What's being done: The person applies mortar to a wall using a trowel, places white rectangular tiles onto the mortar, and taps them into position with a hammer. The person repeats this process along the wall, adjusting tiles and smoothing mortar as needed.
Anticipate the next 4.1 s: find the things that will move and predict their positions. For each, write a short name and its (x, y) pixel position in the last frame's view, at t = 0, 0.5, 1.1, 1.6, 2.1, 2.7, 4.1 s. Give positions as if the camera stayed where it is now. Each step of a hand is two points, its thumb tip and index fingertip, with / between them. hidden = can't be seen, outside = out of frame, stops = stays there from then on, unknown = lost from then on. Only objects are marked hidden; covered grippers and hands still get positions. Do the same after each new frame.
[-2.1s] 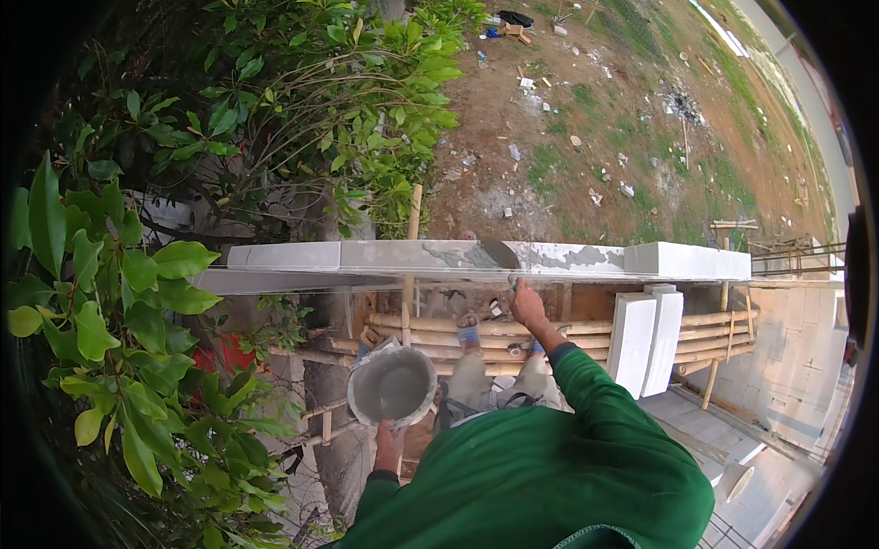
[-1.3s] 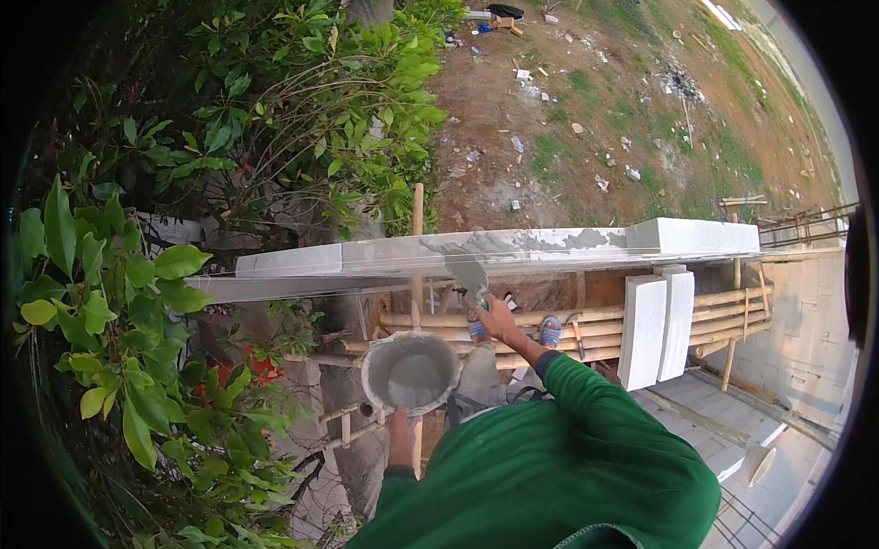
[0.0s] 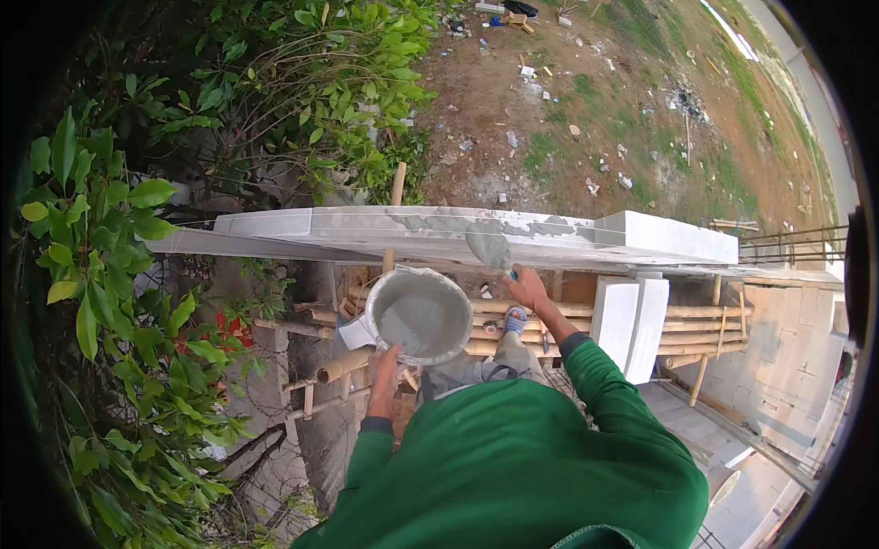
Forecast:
gray mortar bucket: (419, 316) (408, 320) (410, 317) (404, 319) (386, 327) (385, 317) (444, 340)
green-handled trowel: (492, 253) (519, 230) (544, 236) (408, 312) (408, 312) (408, 312) (572, 248)
left hand: (398, 348)/(398, 343) (386, 352)/(385, 348) (390, 346)/(390, 344) (393, 348)/(394, 349) (388, 340)/(389, 341) (376, 334)/(387, 350) (406, 355)/(415, 381)
right hand: (504, 279)/(510, 272) (521, 256)/(529, 254) (531, 266)/(540, 267) (451, 325)/(457, 325) (525, 341)/(528, 340) (451, 320)/(448, 310) (588, 273)/(596, 269)

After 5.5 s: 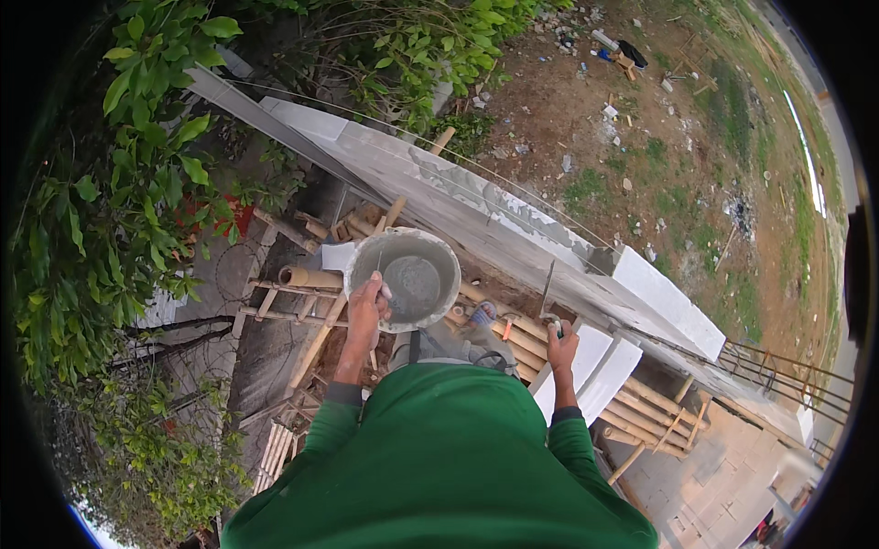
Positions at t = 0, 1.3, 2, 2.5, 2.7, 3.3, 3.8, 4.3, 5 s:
gray mortar bucket: (402, 280) (381, 260) stops
green-handled trowel: (551, 305) (389, 261) stops
white rectangular block: (582, 360) (582, 360) (582, 360) (582, 360) (582, 360) (582, 360) (582, 360) (570, 375) (595, 389)
left hand: (375, 275)/(383, 298) (385, 264)/(385, 269) (369, 249)/(374, 247) (368, 268)/(372, 266) (390, 266)/(394, 264) (481, 283)/(481, 281) (584, 328)/(580, 313) (588, 324)/(579, 315) (610, 344)/(612, 328)
right hand: (550, 325)/(554, 328) (484, 448)/(480, 445) (453, 414)/(451, 419) (449, 385)/(448, 390) (452, 377)/(448, 381) (488, 403)/(488, 403) (520, 417)/(509, 417) (526, 418)/(510, 420) (548, 430)/(540, 439)

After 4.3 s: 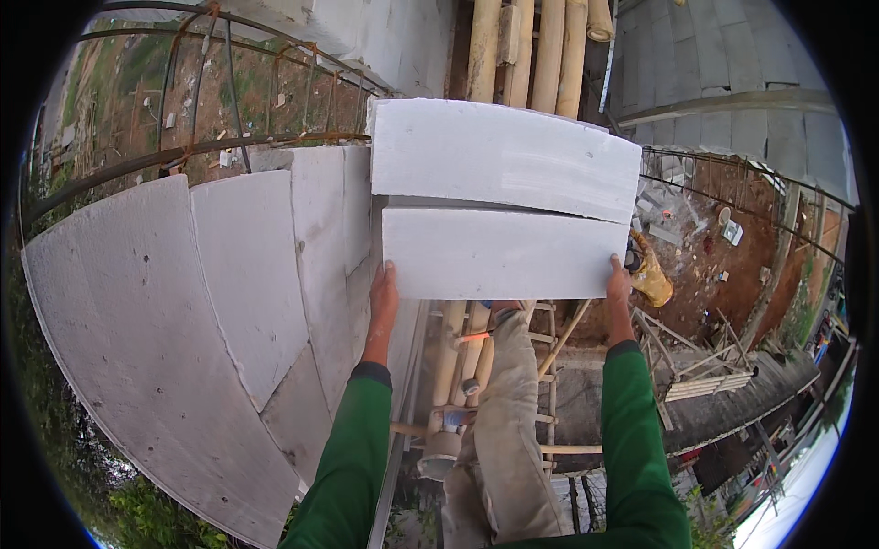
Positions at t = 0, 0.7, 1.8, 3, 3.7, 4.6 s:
white rectangular block: (503, 254) (509, 243) (496, 373) outside outside (302, 539)
left hand: (391, 260)/(391, 262) (392, 229)/(364, 231) (469, 394)/(464, 350) unknown
right hand: (613, 255)/(618, 267) (630, 238)/(650, 239) (574, 366)/(546, 327) unknown

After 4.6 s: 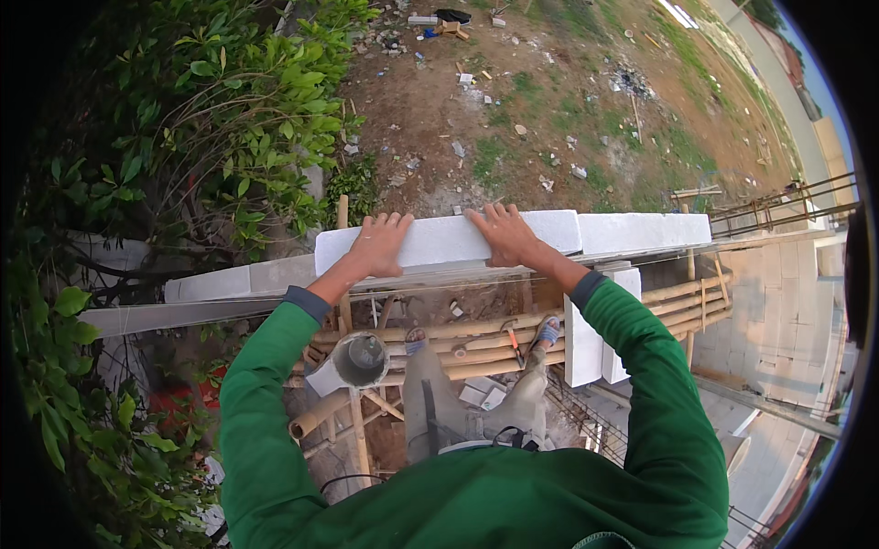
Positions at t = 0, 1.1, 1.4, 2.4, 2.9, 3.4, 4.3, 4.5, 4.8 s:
left hand: (395, 272)/(406, 218) (398, 279)/(410, 225) (400, 265)/(410, 220) (453, 330)/(458, 309) (486, 214)/(477, 196) (458, 208)/(439, 207) (448, 210)/(429, 205) (465, 207)/(448, 212) (471, 216)/(461, 213)
right hand: (492, 259)/(469, 212) (494, 268)/(471, 219) (469, 246)/(461, 223) (476, 479)/(475, 479) (488, 442)/(484, 441) (505, 374)/(506, 374) (509, 349)/(512, 347) (504, 348)/(512, 345) (513, 359)/(515, 360)

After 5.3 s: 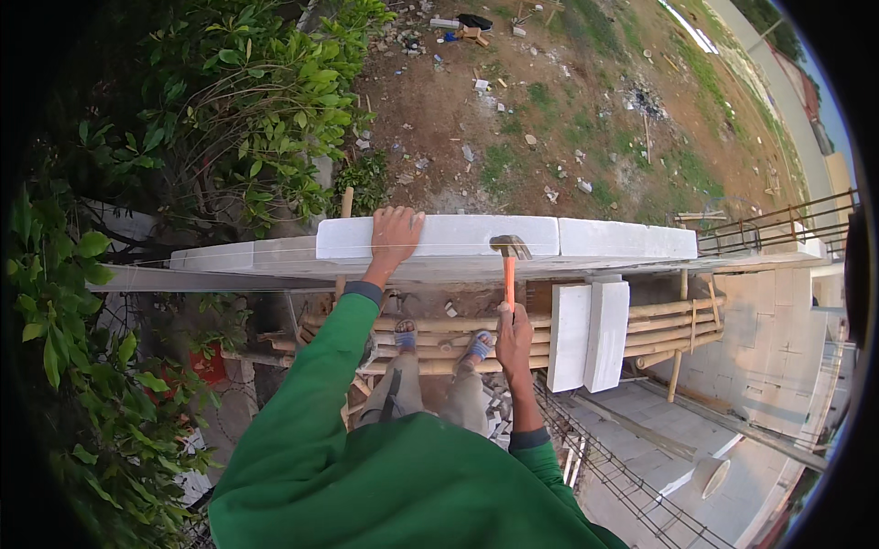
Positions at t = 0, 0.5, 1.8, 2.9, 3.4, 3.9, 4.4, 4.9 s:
orange-handled hammer: (510, 276) (485, 276) (419, 272) (517, 258) (532, 174) (546, 187) (496, 196) (426, 263)
left hand: (423, 218)/(412, 218) (425, 219)/(413, 218) (358, 217)/(351, 221) stops
right hand: (505, 307)/(505, 315) (476, 303)/(484, 306) (412, 300)/(422, 304) (507, 277)/(514, 291) (546, 193)/(544, 183) (562, 207)/(557, 197) (503, 231)/(513, 219) (423, 297)/(431, 294)

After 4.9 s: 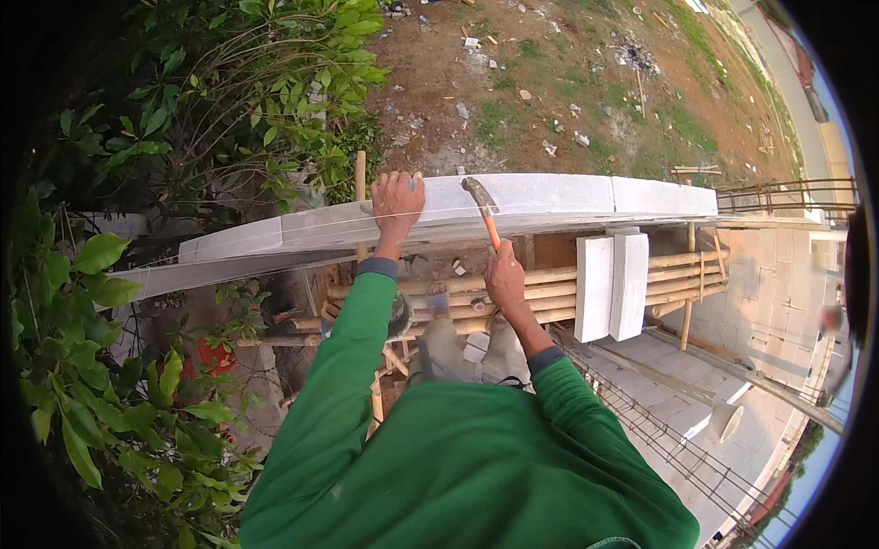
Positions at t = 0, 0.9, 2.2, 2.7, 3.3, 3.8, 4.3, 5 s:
orange-handled hammer: (489, 222) (433, 230) (577, 221) (585, 221) (574, 200) (337, 170) (311, 205) (550, 300)
left hand: (418, 177)/(405, 181) (394, 213)/(381, 185) (407, 198)/(404, 164) (532, 206)/(515, 169) (536, 205)/(519, 169) (528, 170)/(517, 147) (554, 189)/(535, 157) (441, 314)/(433, 309)
right hand: (490, 256)/(497, 253) (451, 266)/(459, 260) (569, 253)/(575, 253) (577, 247)/(581, 252) (577, 231)/(582, 228) (388, 165)/(356, 158) (354, 206)/(356, 194) (562, 322)/(557, 324)

